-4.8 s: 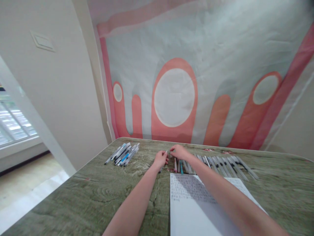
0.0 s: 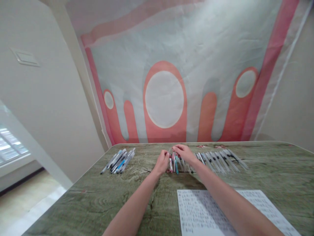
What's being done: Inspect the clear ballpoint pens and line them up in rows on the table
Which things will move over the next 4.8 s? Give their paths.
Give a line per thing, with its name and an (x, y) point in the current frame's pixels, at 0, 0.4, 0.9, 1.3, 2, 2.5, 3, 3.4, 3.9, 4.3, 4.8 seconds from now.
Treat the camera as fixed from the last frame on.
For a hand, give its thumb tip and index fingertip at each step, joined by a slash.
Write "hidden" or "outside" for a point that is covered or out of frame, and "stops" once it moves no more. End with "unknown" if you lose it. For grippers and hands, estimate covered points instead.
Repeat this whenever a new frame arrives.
clear ballpoint pen: (167, 156) (168, 158) (173, 175) (180, 196) (160, 163) (161, 164) (160, 164) (161, 165) (159, 151) (156, 150) (156, 151)
right hand: (175, 148)/(173, 149) (172, 151)/(172, 153) (180, 143)/(180, 146) (170, 151)/(170, 152) (168, 156)/(168, 157) (170, 154)/(169, 155) (168, 154)/(167, 154) (164, 151)/(163, 153) (168, 147)/(165, 150) (162, 155)/(164, 161) (164, 154)/(166, 159)

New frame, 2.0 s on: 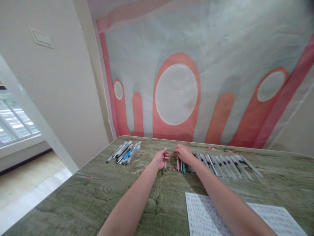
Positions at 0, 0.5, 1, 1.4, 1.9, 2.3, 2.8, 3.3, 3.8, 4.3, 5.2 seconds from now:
clear ballpoint pen: (166, 159) (167, 160) (167, 161) (168, 162) (167, 147) (164, 146) stops
left hand: (166, 149)/(168, 150) (168, 151)/(169, 151) (169, 150)/(170, 151) (171, 151)/(172, 151) (167, 147)/(168, 144) (163, 146)/(162, 144) (163, 146)/(161, 145) stops
right hand: (175, 153)/(175, 155) (177, 152)/(176, 152) (176, 151)/(174, 151) (173, 147)/(170, 150) (177, 144)/(174, 147) (170, 151)/(171, 158) (172, 151)/(173, 156) (172, 151)/(173, 154) (172, 151)/(173, 154) (173, 150)/(173, 156) (174, 152)/(173, 152)

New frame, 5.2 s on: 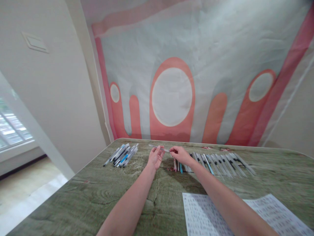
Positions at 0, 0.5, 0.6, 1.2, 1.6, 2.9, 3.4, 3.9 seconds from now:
clear ballpoint pen: (159, 148) (147, 147) (147, 148) (166, 155) (167, 156) (169, 159) (168, 162) (168, 162)
left hand: (160, 148)/(158, 148) (148, 146)/(148, 147) (148, 146)/(148, 147) (167, 156)/(165, 154) (168, 158)/(167, 155) (170, 158)/(169, 156) (136, 151)/(136, 151) (135, 151)/(134, 150)
right hand: (171, 153)/(170, 153) (180, 160)/(181, 162) (180, 158)/(182, 161) (172, 163)/(173, 166) (173, 153)/(173, 153) (175, 152)/(175, 153) (177, 149)/(175, 150) (177, 149)/(176, 150)

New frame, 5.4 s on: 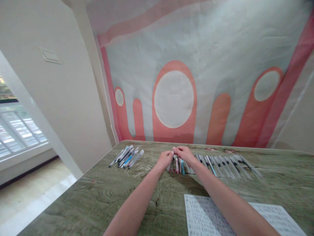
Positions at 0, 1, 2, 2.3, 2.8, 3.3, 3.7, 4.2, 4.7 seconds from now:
clear ballpoint pen: (169, 155) (165, 154) (165, 153) (168, 156) (169, 157) (166, 160) (157, 162) (159, 165) (157, 157)
left hand: (174, 152)/(173, 160) (173, 154)/(172, 154) (170, 154)/(169, 158) (173, 156)/(172, 161) (172, 157)/(172, 162) (170, 159)/(170, 163) (165, 158)/(165, 161) (168, 159)/(167, 163) (157, 147)/(160, 149)
right hand: (174, 148)/(174, 153) (174, 149)/(174, 154) (177, 148)/(176, 150) (175, 149)/(173, 151) (174, 150)/(174, 153) (173, 150)/(173, 153) (172, 153)/(172, 154) (169, 156)/(171, 158) (168, 153)/(169, 155)

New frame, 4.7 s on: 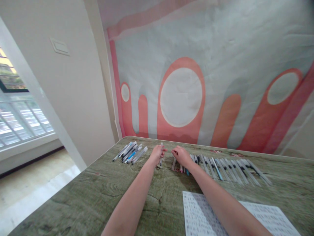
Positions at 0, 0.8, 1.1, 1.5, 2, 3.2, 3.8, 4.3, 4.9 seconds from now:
clear ballpoint pen: (161, 154) (167, 148) (166, 148) (166, 147) (165, 147) (165, 146) (165, 146) (152, 141) (167, 153)
left hand: (162, 145)/(164, 147) (161, 141)/(163, 139) (160, 141)/(161, 141) (159, 141)/(159, 141) (158, 141)/(158, 141) (158, 142)/(158, 142) (159, 142)/(158, 142) (152, 141)/(151, 141) (163, 147)/(162, 147)
right hand: (173, 151)/(173, 154) (171, 158)/(172, 163) (172, 158)/(173, 162) (171, 154)/(171, 158) (172, 152)/(172, 158) (172, 152)/(173, 157) (172, 154)/(173, 156) (177, 159)/(180, 163) (172, 159)/(174, 162)

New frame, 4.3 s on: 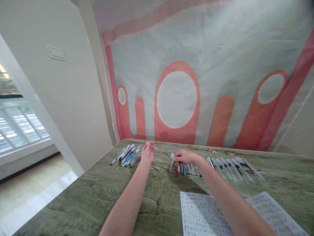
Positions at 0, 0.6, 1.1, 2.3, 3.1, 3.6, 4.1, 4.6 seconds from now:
clear ballpoint pen: (148, 144) (163, 155) (163, 160) (168, 160) (170, 162) stops
clear ballpoint pen: (136, 159) (136, 159) (136, 159) (136, 159) (138, 157) (154, 152) (170, 154) (170, 154)
left hand: (149, 143)/(149, 144) (161, 149)/(160, 149) (165, 152)/(165, 152) (168, 157)/(170, 154) (143, 153)/(143, 152) (157, 150)/(156, 151) (173, 151)/(174, 158) (174, 150)/(175, 158)
right hand: (174, 161)/(177, 164) (170, 160)/(171, 164) (174, 154)/(173, 156) (173, 157)/(171, 156) (174, 152)/(173, 153) (175, 150)/(173, 151) (174, 148)/(171, 150) (174, 147)/(172, 151)

